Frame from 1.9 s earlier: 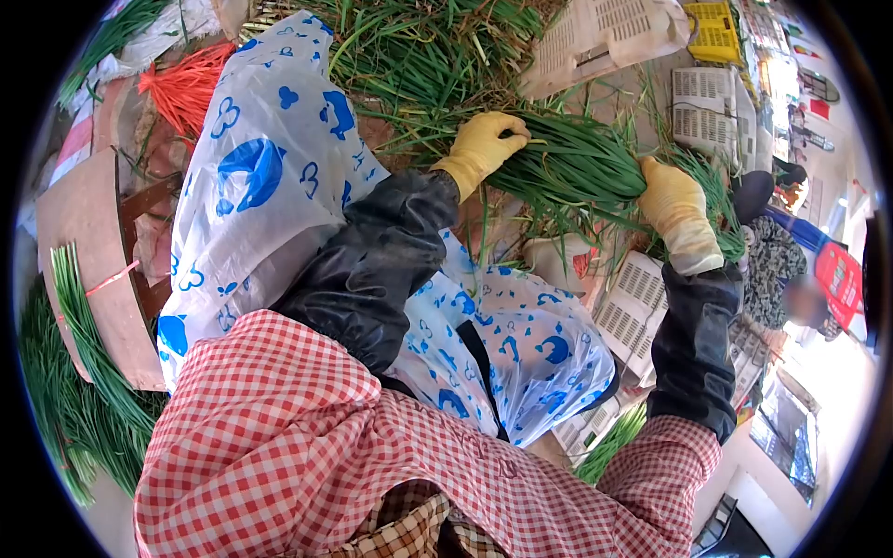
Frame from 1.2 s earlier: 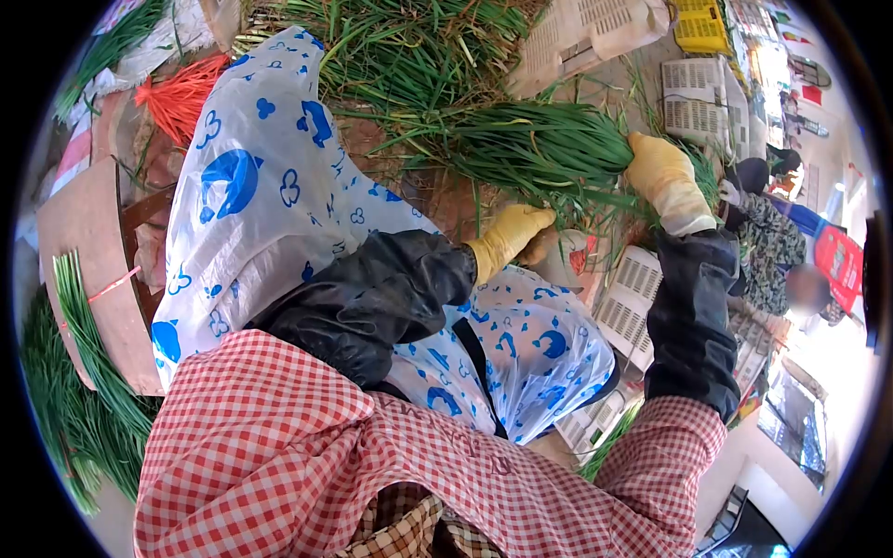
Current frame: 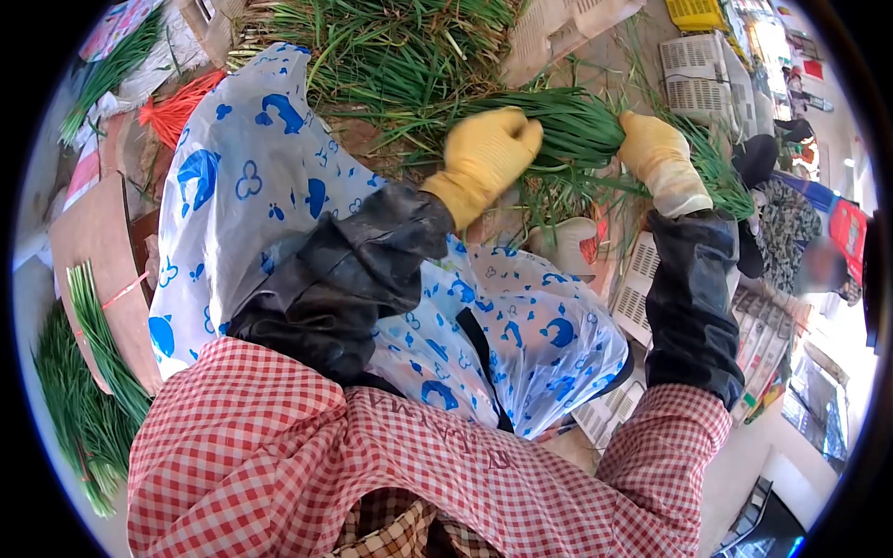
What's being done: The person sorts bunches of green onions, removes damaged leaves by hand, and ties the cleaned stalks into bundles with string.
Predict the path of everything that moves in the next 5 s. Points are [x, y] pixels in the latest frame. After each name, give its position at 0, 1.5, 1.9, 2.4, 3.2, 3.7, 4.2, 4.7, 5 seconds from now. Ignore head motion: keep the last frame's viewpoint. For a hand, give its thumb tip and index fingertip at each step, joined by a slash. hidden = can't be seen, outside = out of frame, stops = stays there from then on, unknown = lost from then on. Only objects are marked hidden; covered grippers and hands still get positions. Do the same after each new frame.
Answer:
bunch of green onions: [572, 128] [558, 135] [549, 137] [486, 186] [481, 194] [485, 206] [546, 161] [252, 154] [194, 170]
left hand: [536, 128]/[525, 134] [441, 184]/[443, 189] [468, 131]/[511, 170] [467, 180]/[504, 201] [459, 200]/[465, 219] [479, 210]/[487, 228] [498, 267]/[472, 238] [143, 301]/[139, 255] [151, 336]/[145, 304]
right hand: [630, 142]/[625, 131] [631, 149]/[629, 128] [622, 149]/[620, 141] [471, 251]/[490, 214] [531, 165]/[541, 138] [482, 244]/[488, 215] [545, 182]/[495, 150] [550, 86]/[538, 74] [606, 149]/[589, 144]

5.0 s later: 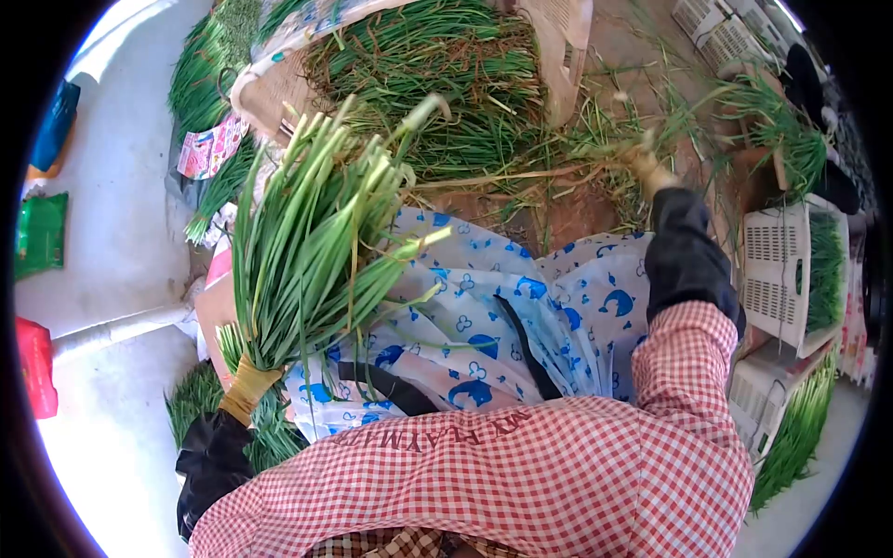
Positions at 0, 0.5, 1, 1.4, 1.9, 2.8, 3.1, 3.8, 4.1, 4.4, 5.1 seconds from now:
bunch of green onions: [310, 251] [337, 237] [404, 229] [393, 210] [399, 223] [424, 245] [423, 248] [411, 247] [411, 240] [429, 266] [442, 247]
left hand: [284, 364]/[280, 342] [307, 352]/[302, 327] [333, 326]/[332, 290] [341, 341]/[354, 301] [336, 353]/[341, 349] [328, 384]/[346, 349] [343, 368]/[351, 337] [318, 369]/[330, 341] [333, 365]/[346, 337] [315, 366]/[327, 334] [343, 355]/[353, 332]
right hand: [642, 137]/[631, 140] [620, 160]/[602, 156] [723, 224]/[734, 223] [463, 262]/[485, 243] [618, 220]/[614, 235] [539, 208]/[522, 205] [494, 215]/[497, 202] [709, 160]/[710, 184] [571, 213]/[558, 187] [582, 243]/[566, 235] [549, 214]/[528, 197]

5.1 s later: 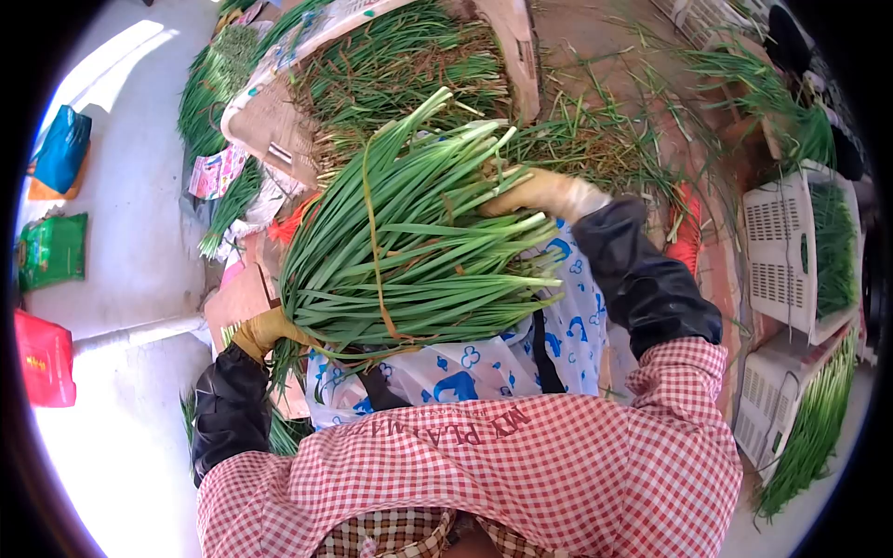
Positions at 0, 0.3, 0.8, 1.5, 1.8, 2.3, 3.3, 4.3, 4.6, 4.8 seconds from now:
bunch of green onions: [391, 244] [386, 254] [381, 262] [399, 260] [396, 270] [445, 111] [401, 281] [379, 248] [374, 243] [387, 256]
left hand: [313, 345]/[325, 325] [316, 358]/[327, 326] [331, 371]/[335, 337] [330, 370]/[332, 346] [321, 377]/[317, 367] [276, 125]/[286, 100] [297, 365]/[312, 325] [313, 320]/[309, 277] [303, 309]/[295, 270] [297, 322]/[303, 293]
right hand: [485, 204]/[469, 191] [557, 167]/[561, 170] [432, 234]/[457, 219] [510, 118]/[499, 147] [636, 131]/[640, 148] [632, 150]/[623, 146] [613, 149]/[604, 159] [456, 157]/[459, 136] [459, 153]/[460, 145] [548, 141]/[547, 133]

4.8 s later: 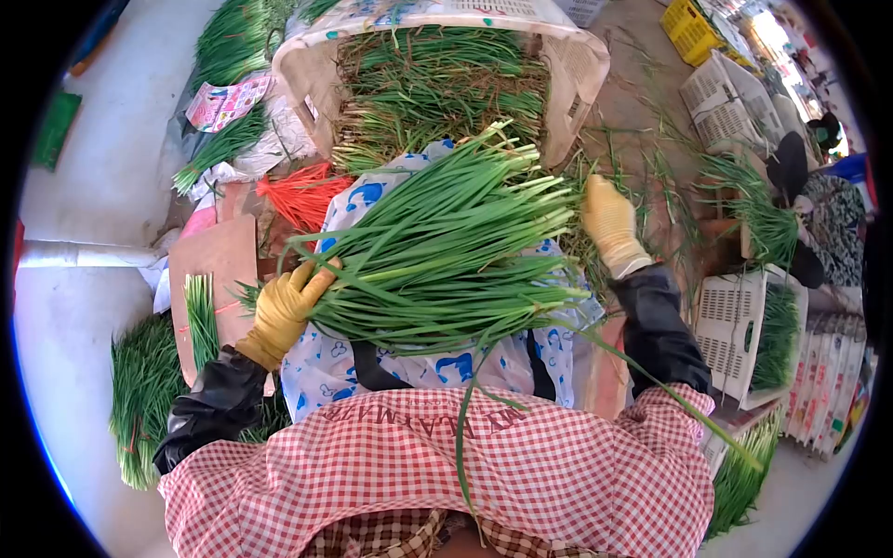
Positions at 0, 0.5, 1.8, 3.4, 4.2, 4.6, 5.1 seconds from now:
bunch of green onions: [435, 251] [415, 292] [421, 303] [425, 266] [418, 264] [419, 261] [426, 270]
left hand: [313, 291]/[336, 262] [297, 331]/[310, 302] [304, 336]/[321, 308] [333, 342]/[320, 298] [328, 350]/[319, 303] stops
right hand: [591, 198]/[593, 191] [478, 192]/[489, 188] [477, 185]/[493, 182] [625, 311]/[619, 305] [729, 245]/[723, 246] [518, 187]/[525, 183] [520, 250]/[513, 244]

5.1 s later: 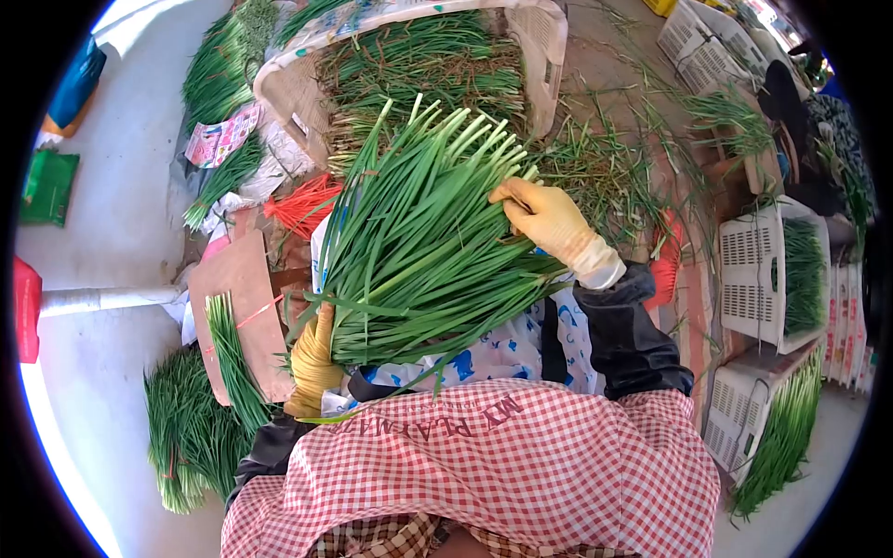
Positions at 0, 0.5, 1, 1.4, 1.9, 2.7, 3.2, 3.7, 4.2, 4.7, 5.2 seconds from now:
bunch of green onions: [419, 244] [432, 241] [428, 242] [429, 245] [431, 247] [440, 246] [441, 244] [436, 244] [436, 244] [432, 249] [440, 244]
right hand: [507, 208]/[500, 205] [626, 152]/[624, 145] [547, 172]/[543, 181] [581, 220]/[588, 220] [639, 203]/[643, 210] [555, 262]/[558, 275] [555, 264]/[544, 271] [583, 224]/[573, 234] [659, 228]/[667, 237] [604, 243]/[608, 234] [583, 306]/[571, 312]

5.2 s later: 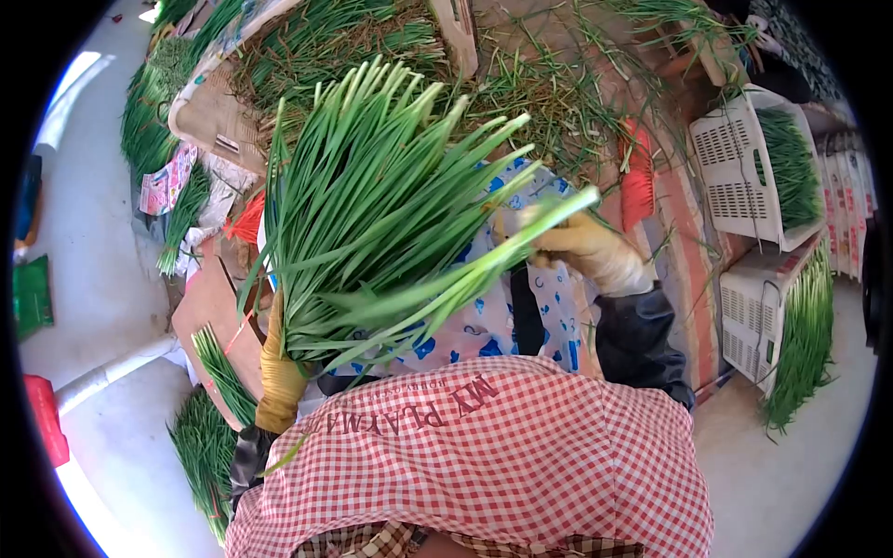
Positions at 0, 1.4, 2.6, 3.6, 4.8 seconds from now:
right hand: [530, 242]/[521, 252] [471, 138]/[467, 132] [446, 145]/[443, 154] [492, 57]/[466, 58] [533, 72]/[520, 80]

